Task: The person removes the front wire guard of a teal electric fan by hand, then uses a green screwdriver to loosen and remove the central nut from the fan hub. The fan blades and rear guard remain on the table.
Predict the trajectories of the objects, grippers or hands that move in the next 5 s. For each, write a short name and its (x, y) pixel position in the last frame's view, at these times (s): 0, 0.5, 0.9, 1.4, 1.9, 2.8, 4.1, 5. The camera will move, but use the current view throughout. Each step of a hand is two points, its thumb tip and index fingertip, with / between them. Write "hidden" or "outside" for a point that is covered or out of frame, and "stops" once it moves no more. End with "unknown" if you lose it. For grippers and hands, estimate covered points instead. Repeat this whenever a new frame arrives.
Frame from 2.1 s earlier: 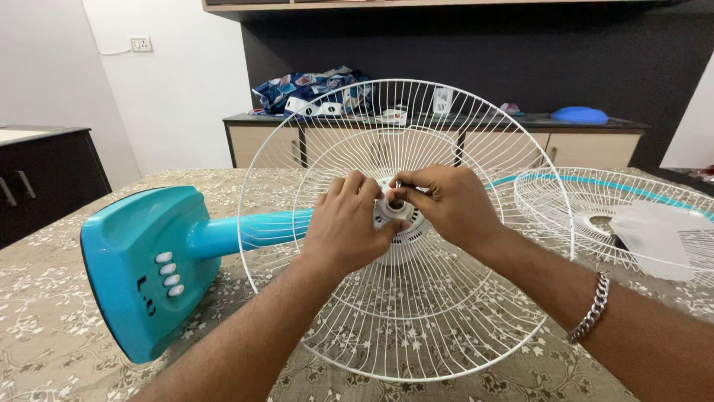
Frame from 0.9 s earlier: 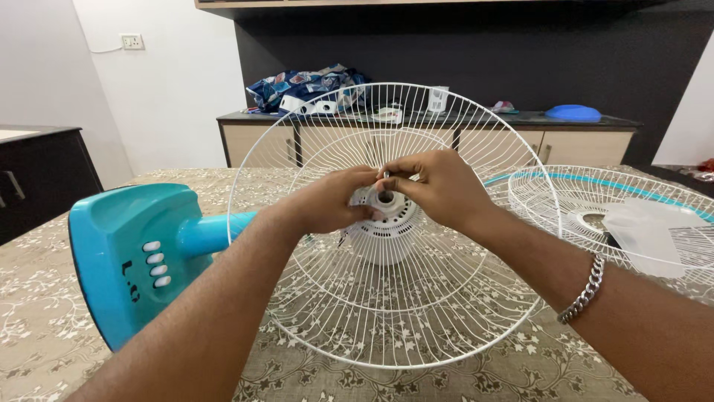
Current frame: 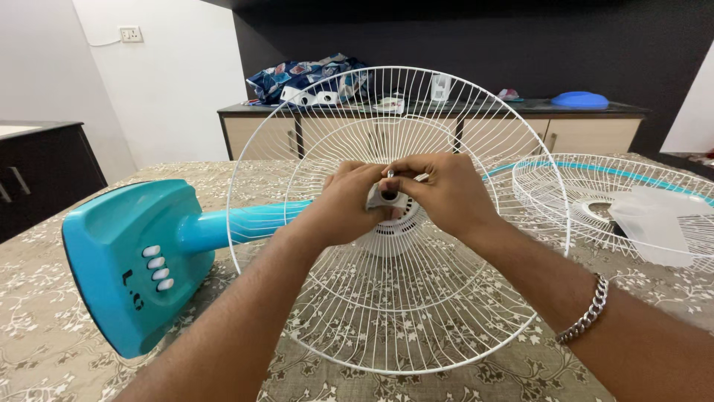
left hand: (405, 217)/(396, 182) (414, 223)/(384, 188) (410, 223)/(385, 194) (408, 223)/(391, 181) (415, 217)/(382, 177) (410, 224)/(387, 171) (401, 218)/(382, 180) (379, 222)/(390, 168)

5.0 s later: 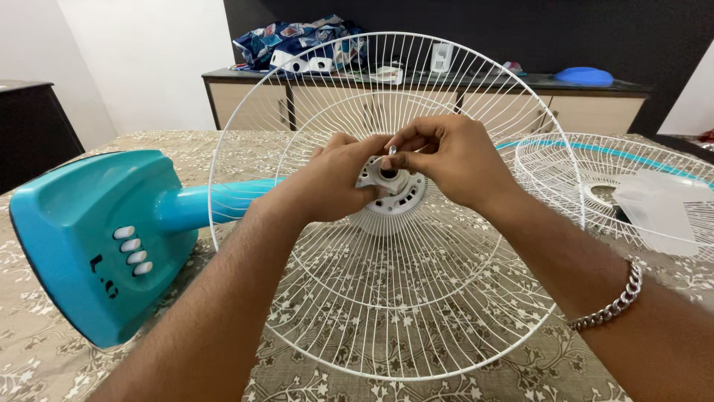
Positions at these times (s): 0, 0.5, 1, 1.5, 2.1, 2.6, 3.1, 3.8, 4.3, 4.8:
left hand: (377, 199)/(391, 140) (407, 186)/(374, 153) (408, 198)/(394, 166) (400, 207)/(397, 164) (394, 201)/(401, 148) (406, 191)/(362, 172) (408, 191)/(377, 147) (395, 199)/(381, 146) (398, 202)/(342, 190) (400, 196)/(373, 154)
right hand: (391, 162)/(396, 153) (398, 159)/(396, 148) (398, 163)/(394, 153) (395, 168)/(396, 157) (400, 151)/(391, 129) (397, 145)/(389, 134) (395, 152)/(391, 144) (391, 155)/(391, 146) (399, 154)/(395, 144) (393, 158)/(390, 148)

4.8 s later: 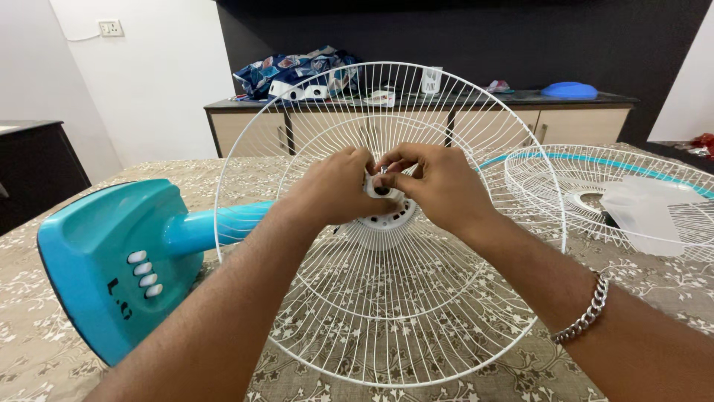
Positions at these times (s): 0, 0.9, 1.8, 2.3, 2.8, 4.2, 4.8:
white plastic lock nut: (379, 189) (379, 188) (384, 193) (384, 195) (380, 187) (582, 122) hidden
left hand: (396, 214)/(369, 175) (382, 212)/(342, 210) (373, 199)/(341, 155) (388, 218)/(359, 128) (388, 201)/(379, 174) (386, 180)/(379, 177) (385, 176)/(379, 175)
right hand: (387, 179)/(384, 170) (385, 178)/(382, 169) (388, 177)/(383, 167) (386, 179)/(384, 172) (378, 182)/(387, 152) (586, 124)/(613, 108) (581, 177)/(531, 197)

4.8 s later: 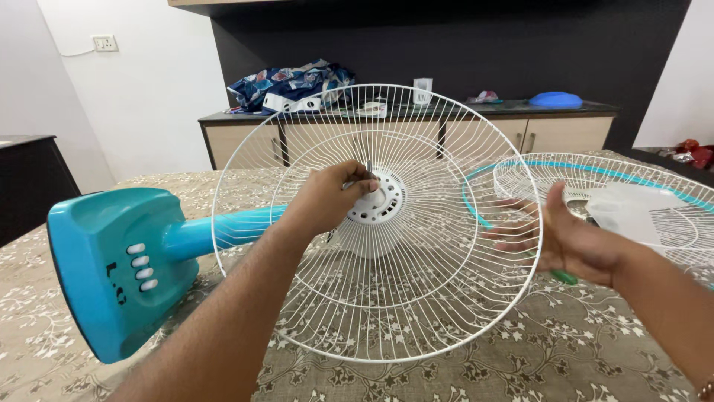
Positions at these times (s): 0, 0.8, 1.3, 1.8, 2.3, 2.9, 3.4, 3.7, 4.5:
white wire fan guard: (373, 199) (368, 203) (369, 194) (361, 177) (553, 41) (615, 178) (586, 186) stops
green screwdriver: (557, 271) (557, 271) (557, 271) (557, 271) (557, 271) (557, 271) (557, 271) (557, 271) (516, 225)
left hand: (375, 186)/(369, 185) (183, 169)/(188, 147) (335, 245)/(312, 189) (352, 243)/(337, 192) (361, 245)/(350, 175) (361, 250)/(338, 178) (357, 253)/(338, 184) (360, 256)/(343, 184) (379, 242)/(375, 182)
right hand: (557, 185)/(515, 204) (522, 191)/(493, 206) (518, 200)/(488, 212) (526, 189)/(493, 204) (711, 119)/(652, 143) (694, 206)/(660, 233) (666, 191)/(669, 215) (629, 201)/(656, 214) (520, 238)/(519, 239)

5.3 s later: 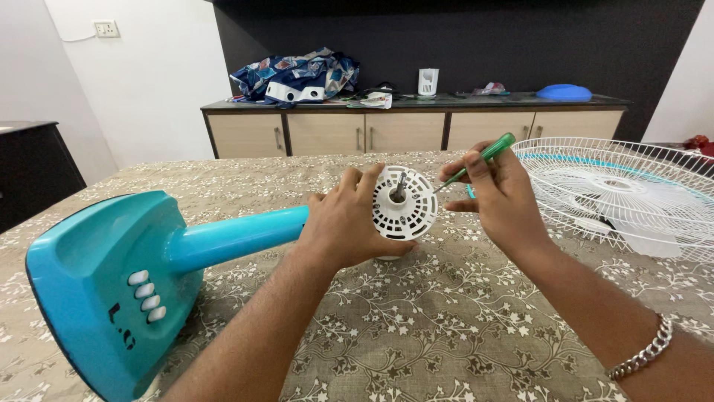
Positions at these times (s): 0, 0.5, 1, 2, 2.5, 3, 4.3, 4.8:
green screwdriver: (475, 162) (455, 174) (441, 173) (442, 180) (438, 181) (431, 178) (434, 173) (428, 179)
right hand: (473, 158)/(465, 161) (446, 172)/(443, 177) (431, 181)/(434, 154) (435, 191)/(428, 158) (434, 184)/(430, 160) (423, 183)/(420, 161) (446, 164)/(432, 151) (419, 184)/(416, 155)

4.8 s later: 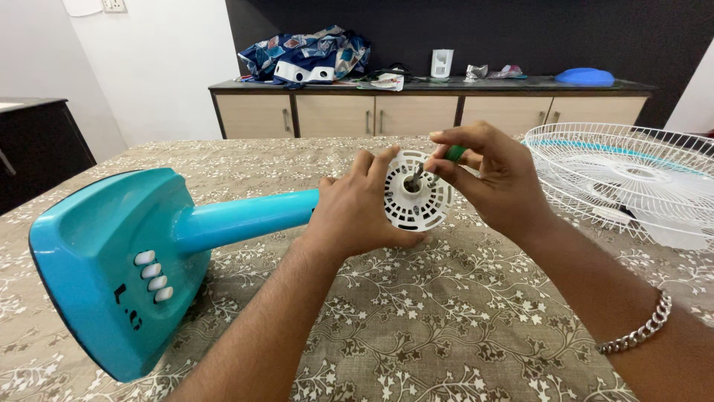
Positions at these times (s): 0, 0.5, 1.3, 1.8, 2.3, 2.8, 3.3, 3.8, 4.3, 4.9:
green screwdriver: (446, 162) (457, 164) (445, 168) (544, 168) (546, 219) (510, 160) (459, 169) (454, 175) (431, 171) (436, 169)
right hand: (438, 167)/(435, 136) (437, 183)/(443, 175) (430, 177)/(443, 182) (527, 175)/(535, 179) (531, 232)/(537, 227) (525, 142)/(506, 164) (462, 154)/(455, 152) (457, 171)/(452, 166) (429, 182)/(416, 144) (434, 173)/(429, 135)

